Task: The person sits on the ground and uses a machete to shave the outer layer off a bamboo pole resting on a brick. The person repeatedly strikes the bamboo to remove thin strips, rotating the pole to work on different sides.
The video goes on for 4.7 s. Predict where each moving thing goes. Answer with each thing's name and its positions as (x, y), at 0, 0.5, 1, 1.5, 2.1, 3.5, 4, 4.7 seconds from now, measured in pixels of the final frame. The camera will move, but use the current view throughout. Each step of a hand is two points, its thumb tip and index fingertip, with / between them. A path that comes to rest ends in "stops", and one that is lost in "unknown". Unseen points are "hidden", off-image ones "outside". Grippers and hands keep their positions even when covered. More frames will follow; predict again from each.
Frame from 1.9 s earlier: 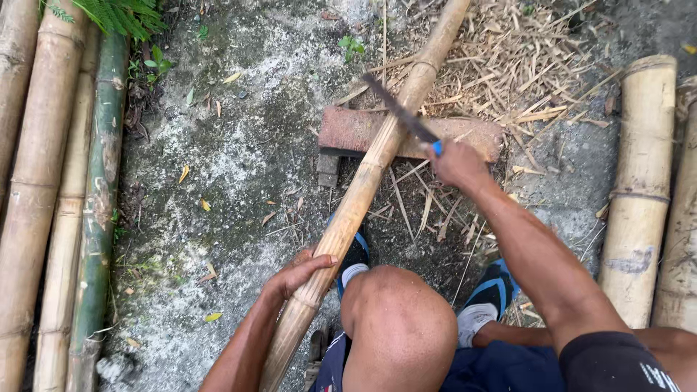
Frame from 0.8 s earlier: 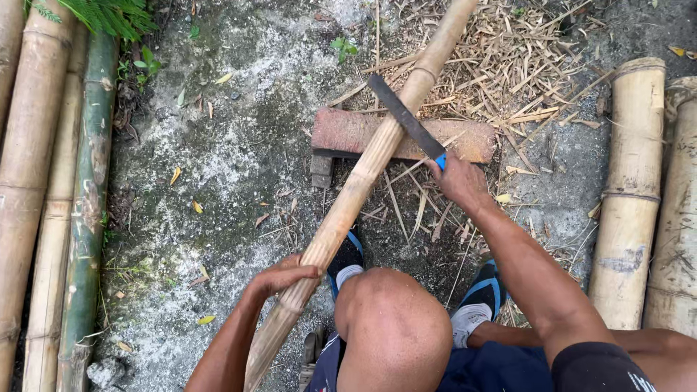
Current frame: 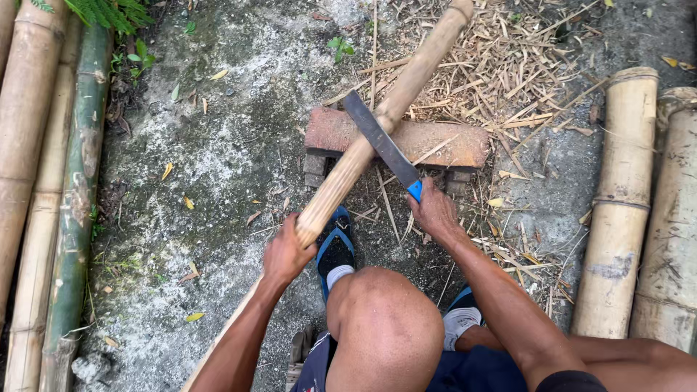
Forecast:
machete with blue handle: (383, 146) (334, 158) (314, 201) (329, 170) (314, 203) (316, 197) (324, 221) (422, 94)
slim pale tan bamboo pole: (331, 194) (317, 205) (318, 214) (314, 224) (312, 230) (309, 224) stops
left hand: (311, 249)/(293, 217) (301, 256)/(282, 238) (300, 264)/(283, 247) (306, 263)/(285, 245) (306, 259)/(283, 237) (308, 256)/(283, 238) stops
right hand: (409, 198)/(425, 187) (361, 202)/(380, 195) (355, 219)/(372, 204) (363, 208)/(384, 198) (358, 222)/(377, 203) (352, 226)/(373, 213) (365, 238)/(385, 223) (418, 141)/(437, 150)

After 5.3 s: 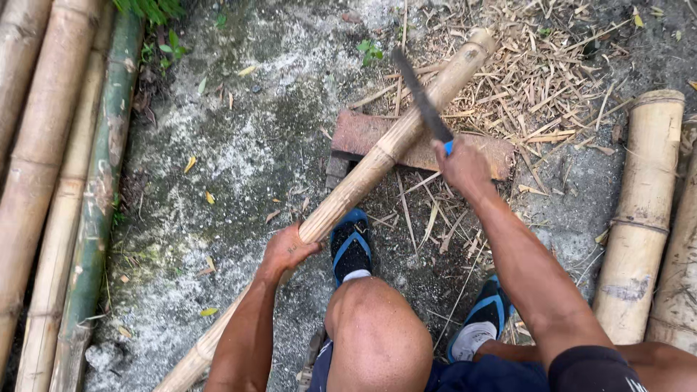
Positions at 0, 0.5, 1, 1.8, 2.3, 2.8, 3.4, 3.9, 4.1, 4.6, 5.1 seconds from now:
machete with blue handle: (423, 102) (415, 101) (400, 122) (330, 216) (327, 210) (331, 205) (403, 117) (431, 103) (375, 140) (392, 124) (407, 110)
left hand: (321, 249)/(308, 232) (315, 248)/(304, 231) (326, 252)/(305, 221) (321, 245)/(299, 223) (319, 243)/(306, 227) (320, 245)/(311, 228) (321, 254)/(303, 218) (325, 255)/(303, 235) (323, 252)/(303, 236) (322, 247)/(307, 233) (318, 251)/(303, 220)
right hand: (434, 144)/(449, 151) (432, 146)/(452, 150) (415, 170)/(432, 173) (371, 230)/(390, 214) (367, 227)/(388, 213) (374, 219)/(393, 203) (415, 164)/(434, 167) (436, 149)/(444, 165) (400, 179)/(419, 178) (409, 165)/(428, 169) (427, 148)/(445, 153)

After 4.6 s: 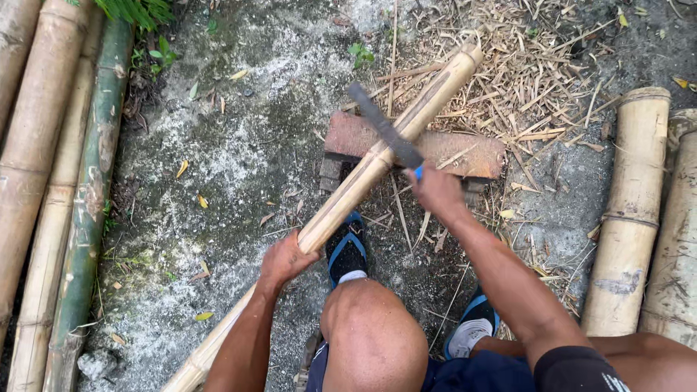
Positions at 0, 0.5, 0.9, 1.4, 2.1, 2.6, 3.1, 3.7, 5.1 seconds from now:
machete with blue handle: (388, 132) (402, 117) (317, 222) (319, 218) (422, 104) (316, 207) (329, 207) (409, 132) (448, 149)
slim pale tan bamboo pole: (327, 222) (323, 226) (325, 218) (322, 220) (322, 221) (326, 211) (327, 208) (344, 217) (312, 254)
left hand: (321, 254)/(306, 240) (317, 259)/(302, 227) (319, 248)/(294, 230) (317, 247)/(296, 229) (317, 248)/(304, 228) (322, 238)/(306, 224) (323, 238)/(311, 223) (364, 223)/(352, 194) (329, 259)/(309, 219)
right hand: (406, 171)/(424, 175) (422, 154)/(441, 159) (363, 232)/(382, 217) (363, 232)/(380, 212) (423, 151)/(437, 162) (362, 221)/(380, 204) (375, 220)/(396, 209) (418, 187)/(436, 186) (447, 210)/(459, 204)

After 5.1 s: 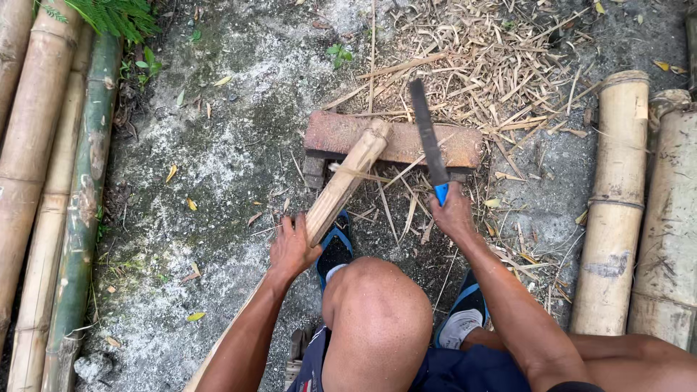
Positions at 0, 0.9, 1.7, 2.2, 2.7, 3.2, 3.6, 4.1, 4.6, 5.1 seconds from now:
machete with blue handle: (429, 139) (321, 193) (319, 180) (328, 189) (319, 192) (342, 185) (339, 158) (333, 197) (360, 144) (440, 86)
left hand: (318, 251)/(297, 212) (322, 244)/(299, 220) (319, 243)/(297, 221) (326, 239)/(304, 221) (324, 236)/(303, 215) (328, 232)/(309, 217) (327, 232)/(311, 212) (332, 229)/(321, 210) (324, 241)/(305, 211) (330, 243)/(306, 219)
right hand: (431, 199)/(443, 192) (382, 197)/(384, 190) (377, 202)/(380, 201) (386, 190)/(392, 190) (377, 196)/(381, 195) (394, 186)/(403, 191) (393, 184)/(393, 181) (395, 186)/(397, 187) (408, 184)/(409, 180) (446, 143)/(452, 136)

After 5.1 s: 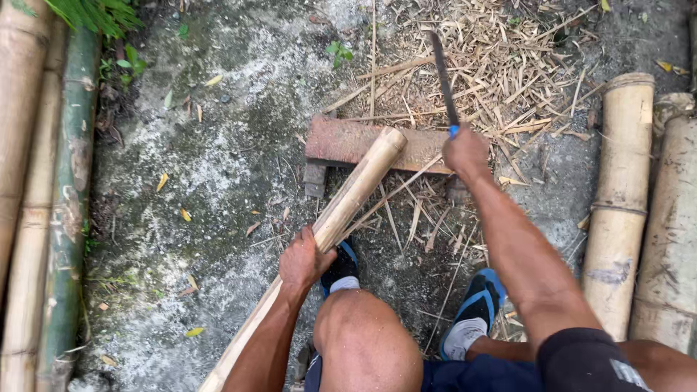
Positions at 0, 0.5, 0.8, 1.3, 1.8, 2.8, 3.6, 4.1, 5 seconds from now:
machete with blue handle: (444, 85) (374, 124) (358, 164) (349, 164) (428, 98) (399, 145) (422, 103) (451, 89) (379, 138)
left hand: (331, 252)/(306, 226) (332, 245)/(308, 228) (332, 248)/(309, 233) (325, 246)/(310, 230) (328, 248)/(314, 232) (328, 248)/(326, 247) (333, 262)/(308, 231) stops
right hand: (451, 145)/(456, 137) (418, 170)/(413, 167) (420, 184)/(411, 167) (406, 182)/(403, 182) (447, 153)/(455, 153) (450, 189)/(450, 181) (453, 148)/(453, 147) (462, 150)/(465, 143) (418, 191)/(418, 185)

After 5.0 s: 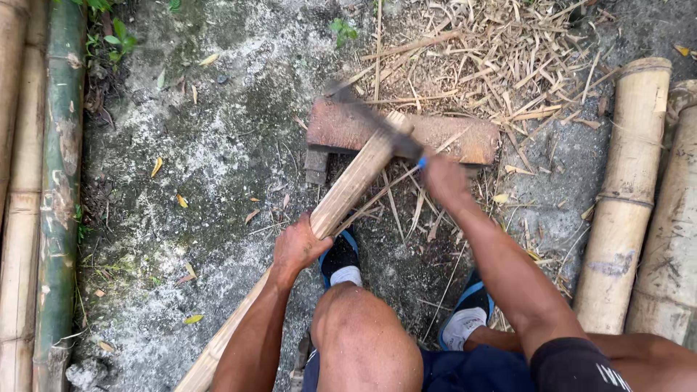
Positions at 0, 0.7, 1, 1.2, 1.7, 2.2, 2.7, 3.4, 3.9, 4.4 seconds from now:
machete with blue handle: (379, 124) (372, 136) (383, 122) (355, 152) (340, 170) (368, 139) (421, 96) (336, 166) (338, 171) (434, 122)
left hand: (327, 241)/(310, 222) (335, 247)/(307, 210) (330, 240)/(306, 217) (336, 244)/(308, 216) (332, 243)/(308, 220) (330, 245)/(311, 222) (329, 245)/(311, 215) (333, 234)/(309, 208) (329, 236)/(310, 219) (329, 239)/(304, 201)
right hand: (419, 180)/(419, 174) (422, 189)/(420, 184) (422, 167)/(424, 168) (421, 178)/(417, 164) (406, 193)/(402, 188) (427, 188)/(420, 180) (459, 152)/(464, 150) (404, 183)/(400, 180) (405, 185)/(404, 180) (436, 188)/(440, 186)

